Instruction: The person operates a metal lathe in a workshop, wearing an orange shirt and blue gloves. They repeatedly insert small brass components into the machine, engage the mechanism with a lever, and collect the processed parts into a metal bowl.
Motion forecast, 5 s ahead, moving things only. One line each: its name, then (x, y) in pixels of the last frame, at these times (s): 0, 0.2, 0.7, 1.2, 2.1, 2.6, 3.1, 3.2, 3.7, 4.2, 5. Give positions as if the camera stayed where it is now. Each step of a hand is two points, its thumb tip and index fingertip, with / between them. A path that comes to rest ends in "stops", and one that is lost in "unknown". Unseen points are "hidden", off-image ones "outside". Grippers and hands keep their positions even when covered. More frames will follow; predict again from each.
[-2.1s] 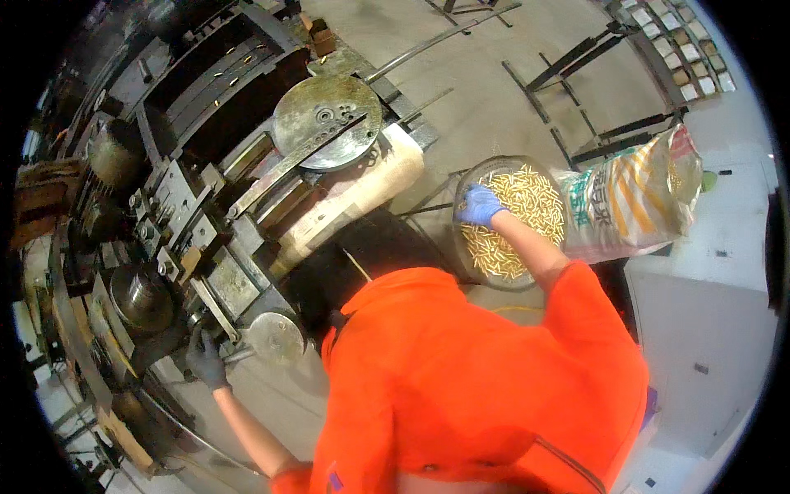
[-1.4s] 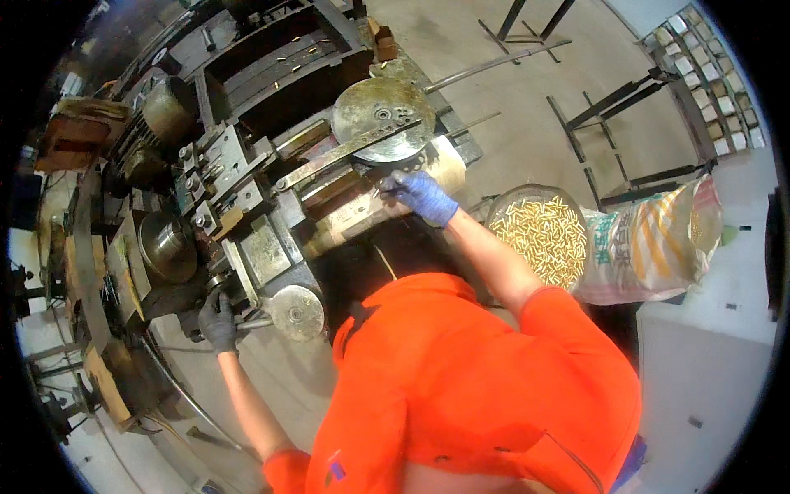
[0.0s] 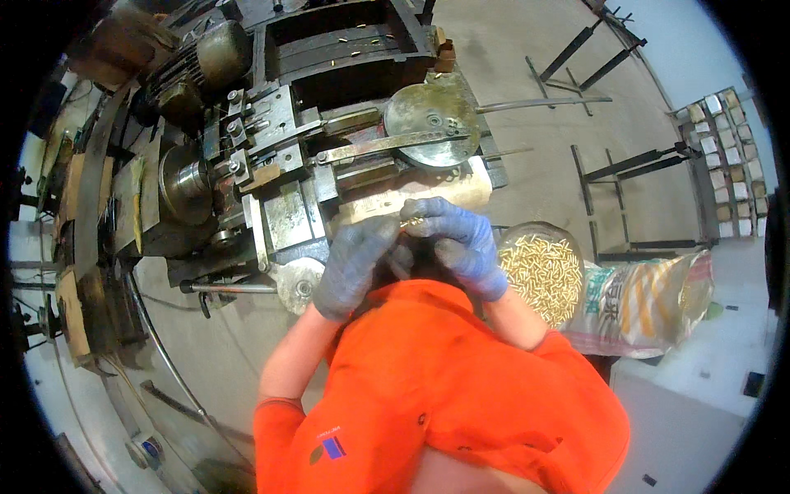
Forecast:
small brass cylinder: (409, 222) (402, 217) (404, 224) (404, 242) (317, 218) hidden hidden hidden hidden hidden (215, 171)
long curved steel lever: (160, 350) (160, 350) (160, 350) (160, 350) (160, 350) (158, 331) (161, 337) (167, 345) (150, 341) (143, 361) (143, 361)
left hand: (395, 223)/(405, 242) (386, 219)/(395, 241) (396, 220)/(397, 243) (394, 240)/(393, 248) (222, 267)/(219, 261) (195, 375)/(200, 381) (201, 384)/(199, 387) (211, 394)/(211, 397) (172, 409)/(165, 401) (188, 322)/(182, 320) (188, 287)/(189, 283)
right hand: (437, 253)/(412, 234) (440, 244)/(410, 227) (458, 255)/(461, 239) (411, 273)/(417, 256) (343, 243)/(342, 225) (231, 187)/(235, 168) (218, 201)/(225, 174) (218, 202)/(231, 170) (214, 200)/(223, 172) (205, 201)/(219, 172) (511, 119)/(513, 97)

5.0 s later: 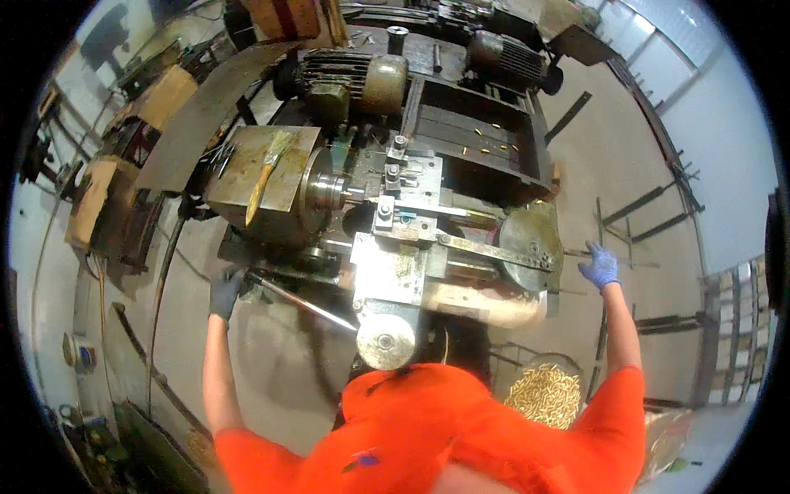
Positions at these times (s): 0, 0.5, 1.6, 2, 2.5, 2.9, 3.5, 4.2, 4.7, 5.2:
shiny steel lever with black grip: (301, 301) (296, 307) (295, 303) (295, 302) (288, 303) (291, 299) (285, 372) (279, 367) stops
long steel lever on large disc: (605, 259) (592, 296) (579, 352) (575, 353) (572, 351) (596, 311) (596, 307) (590, 328) stops
steel lathe tool slide: (413, 191) (402, 193) (398, 191) (400, 191) (400, 191) (408, 192) (377, 227) (370, 226) stops
left hand: (239, 270)/(240, 267) (251, 255)/(247, 251) (245, 249)/(247, 248) (245, 247)/(245, 246) (241, 250)/(245, 249) (250, 254)/(251, 253) (237, 358)/(237, 356) (231, 352)/(231, 350) stops
right hand: (581, 263)/(589, 245) (599, 307)/(606, 308) (590, 388)/(596, 391) (585, 391)/(592, 393) (576, 388)/(586, 389) (599, 314)/(608, 307) (621, 318)/(624, 318) (612, 348)/(616, 350) (606, 353)/(611, 356) (606, 355)/(611, 360)

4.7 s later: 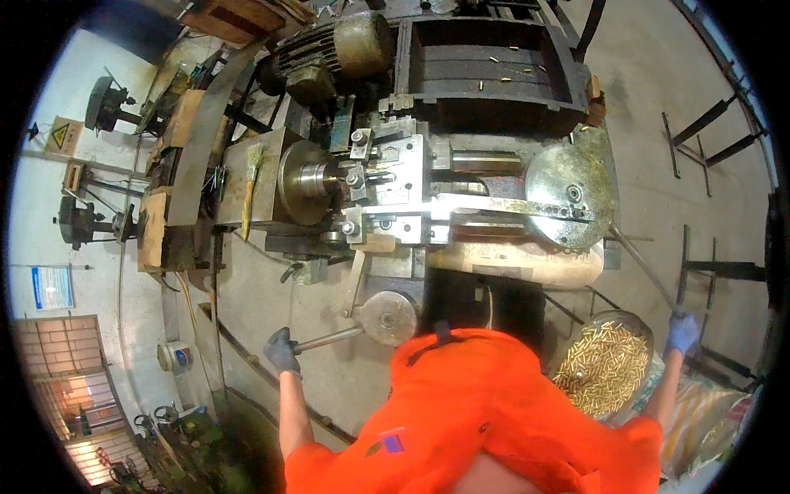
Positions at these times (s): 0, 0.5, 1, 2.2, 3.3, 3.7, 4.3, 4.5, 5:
shiny steel lever with black grip: (321, 341) (322, 341) (322, 341) (321, 340) (321, 332) (325, 331) (334, 332) stops
long steel lever on large disc: (657, 282) (654, 285) (653, 285) (652, 290) (643, 293) (644, 297) (648, 302) stops
steel lathe tool slide: (393, 188) (394, 186) (393, 186) (394, 185) (394, 187) (397, 187) (406, 181) stops
left hand: (284, 331)/(285, 329) (286, 332)/(286, 331) (286, 333)/(287, 332) (287, 329)/(288, 328) (284, 324)/(286, 330) (284, 323)/(285, 324) (309, 311)/(307, 303) stops
right hand: (677, 314)/(682, 317) (676, 317)/(681, 323) (674, 316)/(679, 324) (669, 326)/(674, 332) (660, 331)/(667, 337) (658, 335)/(665, 342) (663, 336)/(668, 344) (658, 337)/(666, 345) (656, 343)/(662, 353)

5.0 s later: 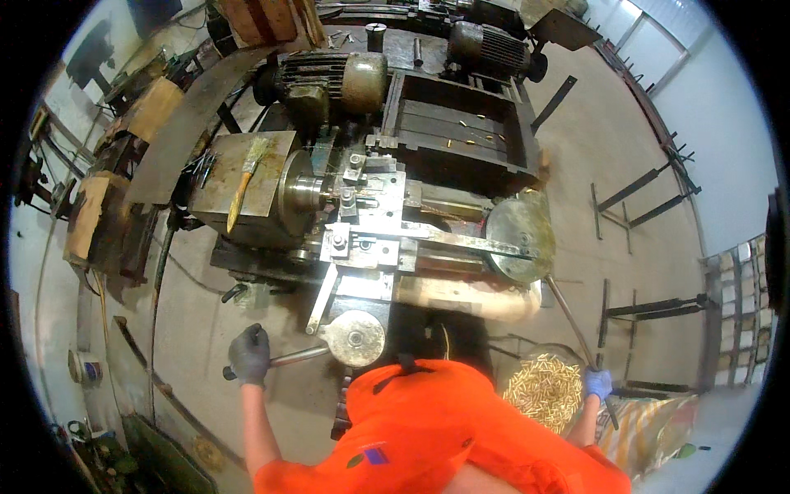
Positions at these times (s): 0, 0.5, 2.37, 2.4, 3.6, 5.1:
shiny steel lever with black grip: (285, 359) (285, 359) (270, 366) (270, 367) (302, 418) (337, 372)
long steel lever on large disc: (579, 337) (577, 339) (587, 289) (589, 282) (594, 275) (582, 312)
steel lathe tool slide: (375, 214) (376, 215) (370, 217) (371, 217) (355, 251) (367, 237)
left hand: (261, 332)/(258, 327) (261, 331)/(256, 326) (235, 352)/(238, 352) (236, 353)/(239, 352) (285, 428)/(288, 429) (349, 374)/(338, 377)
right hand: (590, 367)/(598, 375) (587, 372)/(596, 380) (594, 290)/(601, 283) (596, 280)/(602, 275) (608, 270)/(617, 276) (592, 329)/(600, 333)

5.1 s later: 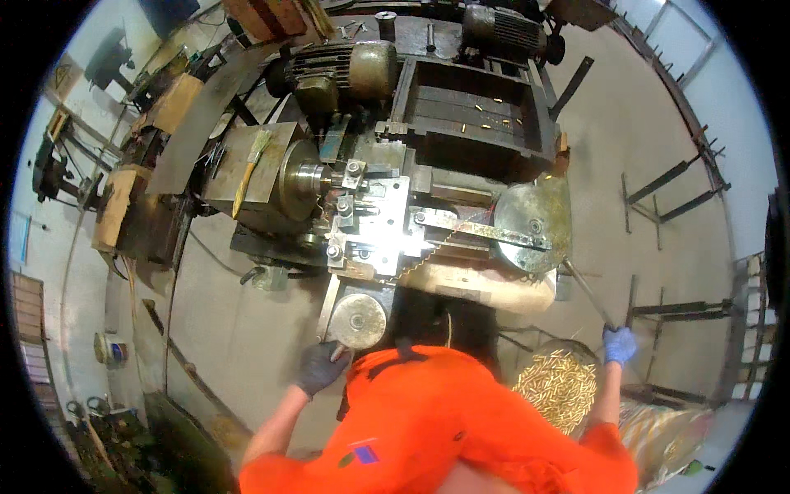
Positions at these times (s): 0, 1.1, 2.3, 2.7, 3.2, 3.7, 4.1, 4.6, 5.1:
shiny steel lever with black grip: (337, 353) (342, 353) (344, 353) (344, 353) (344, 355) (343, 357) (341, 356) (318, 389) (321, 386)
long steel lever on large disc: (600, 309) (606, 326) (602, 334) (601, 335) (599, 338) (596, 338) (585, 339) (603, 277) (601, 216)
left hand: (349, 356)/(338, 358) (349, 356)/(345, 352) (349, 357)/(344, 352) (349, 356)/(344, 354) (348, 358)/(342, 357) (352, 358)/(343, 358) (350, 360)/(344, 357) (280, 388)/(288, 395) (272, 384)/(281, 393)
right hand: (609, 328)/(617, 333) (621, 359)/(628, 365) (612, 370)/(619, 379) (609, 375)/(616, 382) (606, 377)/(613, 383) (606, 382)/(612, 386) (588, 379)/(597, 381) (603, 275)/(610, 266) (597, 211)/(605, 206)

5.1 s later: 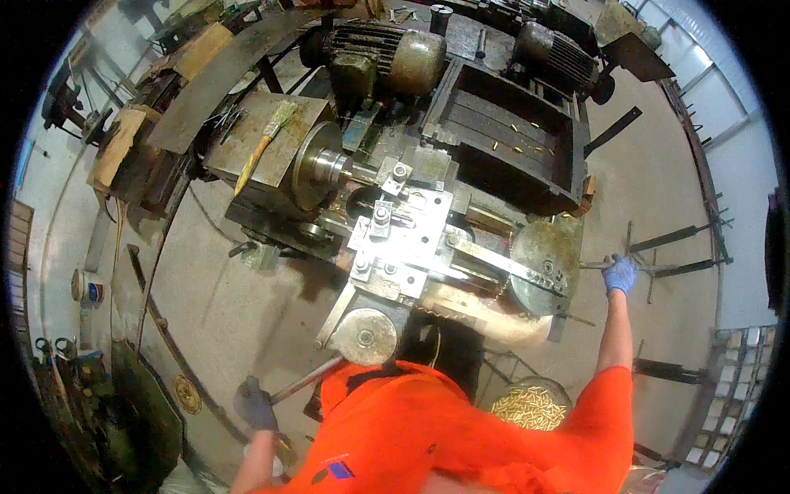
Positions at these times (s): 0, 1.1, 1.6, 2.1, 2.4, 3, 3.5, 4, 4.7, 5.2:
shiny steel lever with black grip: (300, 383) (281, 278) (278, 278) (281, 279) (278, 280) (296, 284) stops
long steel lever on large disc: (610, 266) (567, 364) (572, 358) (566, 363) (569, 360) (631, 291) stops
steel lathe tool slide: (411, 235) (410, 182) (408, 181) (412, 181) (411, 181) (429, 187) stops
small black switch handle: (238, 248) hidden hidden hidden hidden hidden hidden hidden hidden (256, 250)
left hand: (250, 377)/(259, 388) (246, 212)/(246, 212) (245, 213)/(244, 215) (246, 212)/(246, 214) (242, 213)/(242, 221) (261, 215)/(257, 217) (258, 212)/(256, 218) (258, 215)/(256, 215) (247, 221)/(254, 219) (242, 253)/(237, 245)
right hand: (607, 260)/(615, 257) (555, 364)/(565, 372) (565, 356)/(575, 362) (558, 364)/(565, 372) (561, 360)/(569, 367) (471, 339)/(475, 322) (441, 330)/(451, 307) (515, 373)/(532, 356) (445, 192)/(452, 177) (564, 249)/(583, 236)

